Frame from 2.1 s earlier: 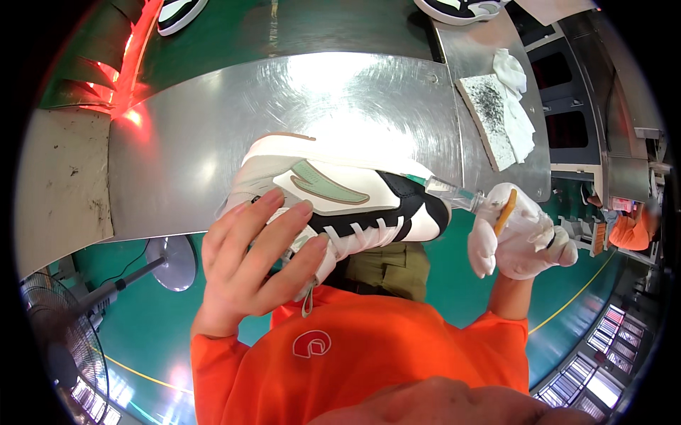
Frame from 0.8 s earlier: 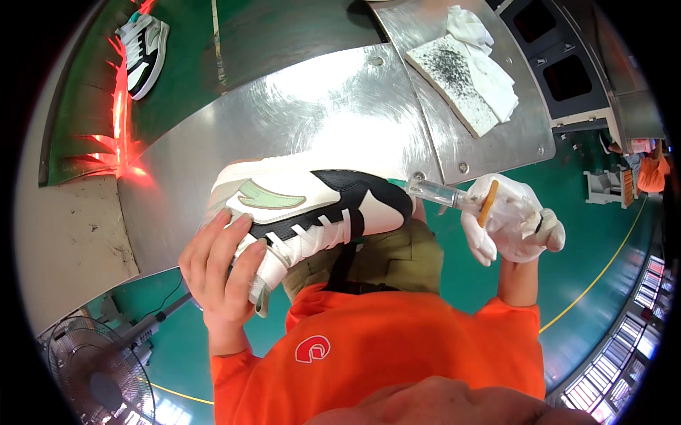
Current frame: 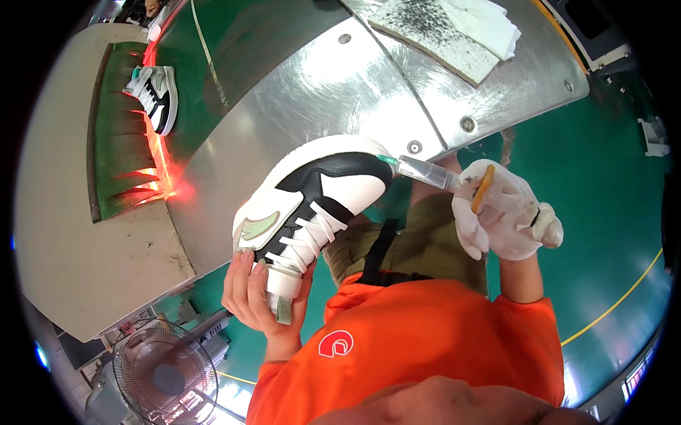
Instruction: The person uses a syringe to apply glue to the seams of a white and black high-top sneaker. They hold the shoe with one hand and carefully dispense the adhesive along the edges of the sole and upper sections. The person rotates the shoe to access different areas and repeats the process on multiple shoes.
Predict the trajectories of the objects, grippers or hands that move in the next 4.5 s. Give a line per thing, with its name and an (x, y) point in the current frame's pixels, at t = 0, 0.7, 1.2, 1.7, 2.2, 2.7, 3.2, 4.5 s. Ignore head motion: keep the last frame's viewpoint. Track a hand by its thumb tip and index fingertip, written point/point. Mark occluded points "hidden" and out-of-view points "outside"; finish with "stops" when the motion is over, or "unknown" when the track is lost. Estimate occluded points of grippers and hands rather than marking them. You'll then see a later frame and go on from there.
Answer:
white and black high-top sneaker: (303, 212) (311, 202) (312, 202) (307, 204) (286, 215) (282, 209) (281, 203) (257, 172)
clear glue syringe with green tip: (451, 182) (447, 215) (422, 232) (407, 239) (459, 106) (308, 106) (395, 11) (454, 67)
left hand: (304, 260)/(259, 261) (303, 255)/(253, 251) (297, 249)/(248, 236) (292, 247)/(247, 234) (272, 248)/(264, 243) (275, 244)/(267, 235) (266, 241)/(255, 226) (289, 95)/(296, 78)
right hand: (558, 236)/(454, 178) (487, 282)/(447, 213) (432, 337)/(419, 252) (407, 332)/(394, 257) (472, 221)/(448, 129) (386, 163)/(302, 154) (467, 129)/(384, 82) (427, 100)/(442, 51)

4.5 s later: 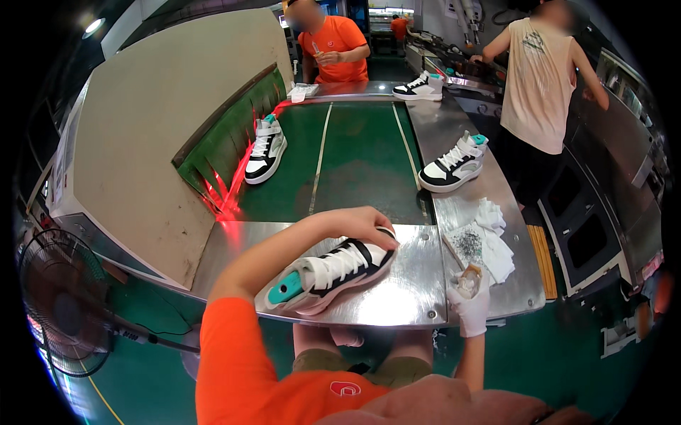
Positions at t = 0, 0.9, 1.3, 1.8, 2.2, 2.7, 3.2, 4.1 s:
white and black high-top sneaker: (332, 273) (368, 281) (369, 270) (368, 264) (353, 261) (350, 259) stops
clear glue syringe with green tip: (469, 278) (467, 260) (442, 246) (474, 255) (478, 267) (459, 231) (430, 253) (383, 221)
left hand: (392, 249)/(391, 240) (376, 241)/(382, 209) (378, 224)/(382, 197) (373, 210)/(379, 188) (339, 189)/(353, 181) (333, 194)/(346, 186) (335, 200)/(347, 187) (339, 200)/(348, 187)
right hand: (446, 291)/(468, 267) (517, 306)/(474, 257) (518, 293)/(449, 237) (455, 304)/(472, 256) (455, 293)/(474, 266) (431, 260)/(460, 225) (473, 292)/(440, 251) (439, 265)/(388, 219)

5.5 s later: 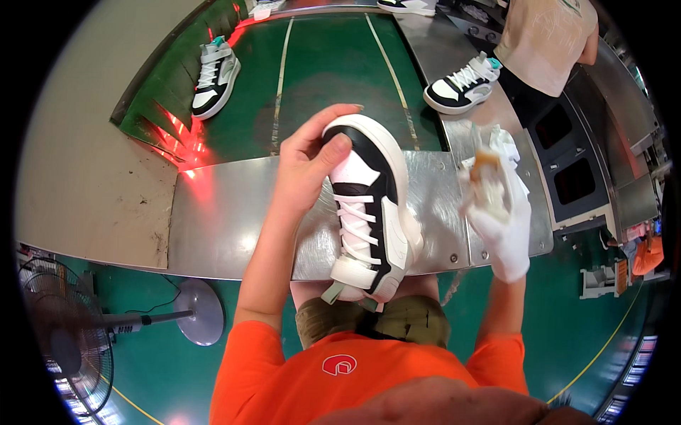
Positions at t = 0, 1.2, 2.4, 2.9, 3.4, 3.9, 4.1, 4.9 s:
clear glue syringe with green tip: (482, 157) (474, 202) (409, 23) (412, 69) (401, 67) (513, 190) (498, 220) (437, 163)
right hand: (460, 207)/(476, 155) (533, 255)/(485, 202) (415, 54)/(401, 23) (376, 124)/(399, 73) (360, 118)/(387, 65) (490, 213)/(511, 178) (503, 245)/(492, 220) (534, 232)/(441, 160)

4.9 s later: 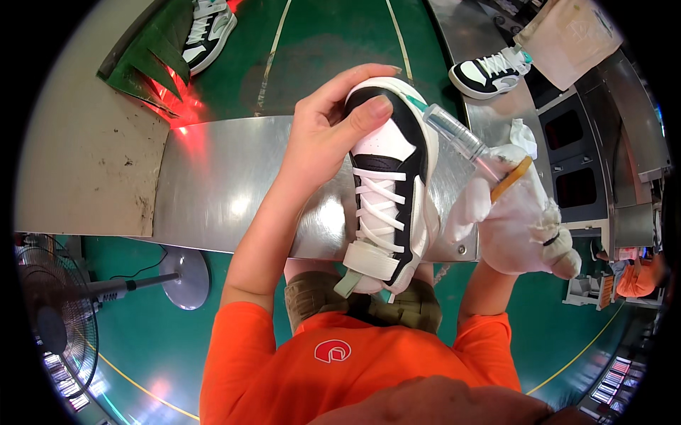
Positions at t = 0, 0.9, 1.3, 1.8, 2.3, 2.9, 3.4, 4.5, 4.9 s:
white and black high-top sneaker: (389, 186) (388, 185) (390, 190) (390, 191) (387, 189) (390, 187) (387, 185) (374, 184) (359, 186)
clear glue syringe with green tip: (481, 155) (479, 163) (479, 34) (461, 40) (506, 73) (507, 215) (478, 163) (460, 183) (455, 195)
left hand: (389, 101)/(390, 74) (384, 98)/(386, 72) (387, 108)/(386, 74) (385, 107)/(385, 75) (379, 101)/(382, 73) (381, 101)/(383, 73) (379, 97)/(382, 73) (346, 72)/(358, 64) (327, 68)/(345, 66)
right hand: (566, 252)/(486, 152) (554, 258)/(487, 154) (402, 89)/(460, 37) (391, 88)/(444, 41) (465, 107)/(490, 65) (502, 234)/(502, 204) (553, 294)/(475, 156) (498, 215)/(453, 183) (500, 240)/(439, 198)

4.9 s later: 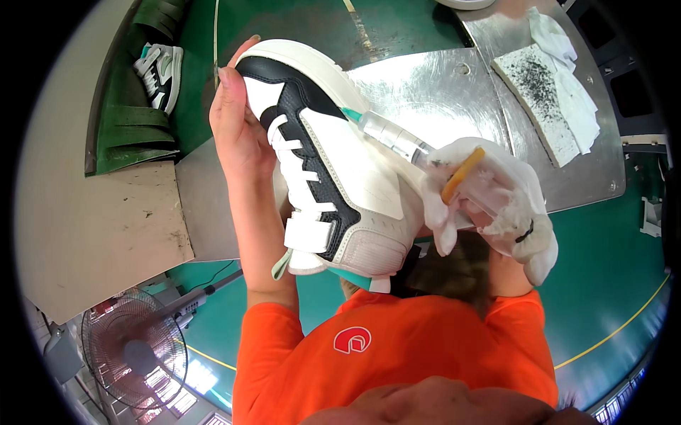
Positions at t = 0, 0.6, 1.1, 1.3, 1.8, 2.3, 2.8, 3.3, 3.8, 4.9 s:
white and black high-top sneaker: (332, 165) (328, 168) (334, 163) (331, 161) (331, 167) (312, 163) (281, 182) (307, 213) (347, 231) (365, 233)
clear glue syringe with green tip: (428, 157) (445, 175) (464, 197) (470, 204) (484, 209) (476, 208) (470, 209) (462, 209) (479, 225) (484, 265)
left hand: (218, 71)/(256, 46) (212, 69)/(258, 43) (218, 69)/(259, 44) (223, 65)/(262, 45) (240, 69)/(274, 61) (241, 78)/(267, 93) (223, 162)/(214, 150) (276, 279)/(293, 262) (376, 322)/(367, 293) (383, 323)/(397, 282)
right hand: (509, 231)/(418, 161) (507, 223)/(441, 178) (540, 278)/(463, 204) (552, 302)/(467, 206) (540, 280)/(479, 210) (522, 279)/(460, 221) (521, 296)/(458, 211) (509, 301)/(458, 218) (518, 292)/(463, 224) (516, 343)/(478, 252)

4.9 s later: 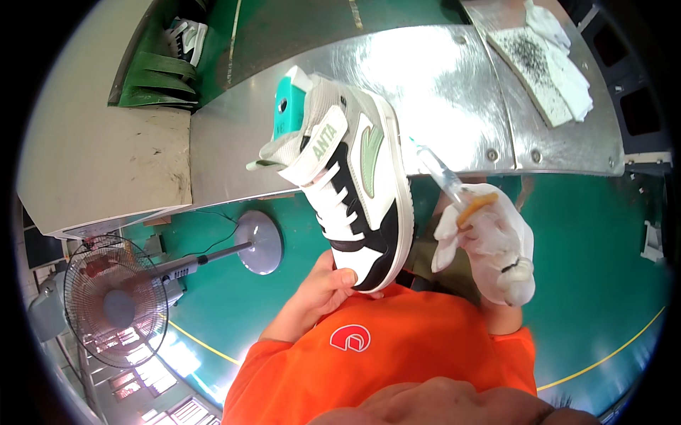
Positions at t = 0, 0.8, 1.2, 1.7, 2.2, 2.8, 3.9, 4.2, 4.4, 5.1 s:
white and black high-top sneaker: (346, 178) (348, 179) (320, 96) outside outside stops
clear glue syringe with green tip: (455, 191) (437, 117) (547, 106) (533, 106) (525, 103) (545, 142) (557, 117) (546, 117) (497, 112) (334, 98)
white and black high-top sneaker: hidden outside outside outside outside (225, 103) (317, 137) (320, 146) (315, 148) (309, 149)
left hand: (351, 273)/(375, 241) (341, 267)/(377, 239) (295, 165)/(336, 157) (294, 12)/(286, 20) outside outside (294, 183)/(307, 157) (294, 201)/(304, 190) (293, 198)/(300, 197) (293, 197)/(298, 192)
right hand: (498, 288)/(453, 188) (393, 218)/(430, 118) (491, 131)/(541, 98) (484, 133)/(535, 97) (472, 131)/(513, 100) (502, 186)/(537, 138) (542, 163)/(551, 115) (543, 164)/(543, 114) (537, 131)/(513, 108) (482, 47)/(331, 96)

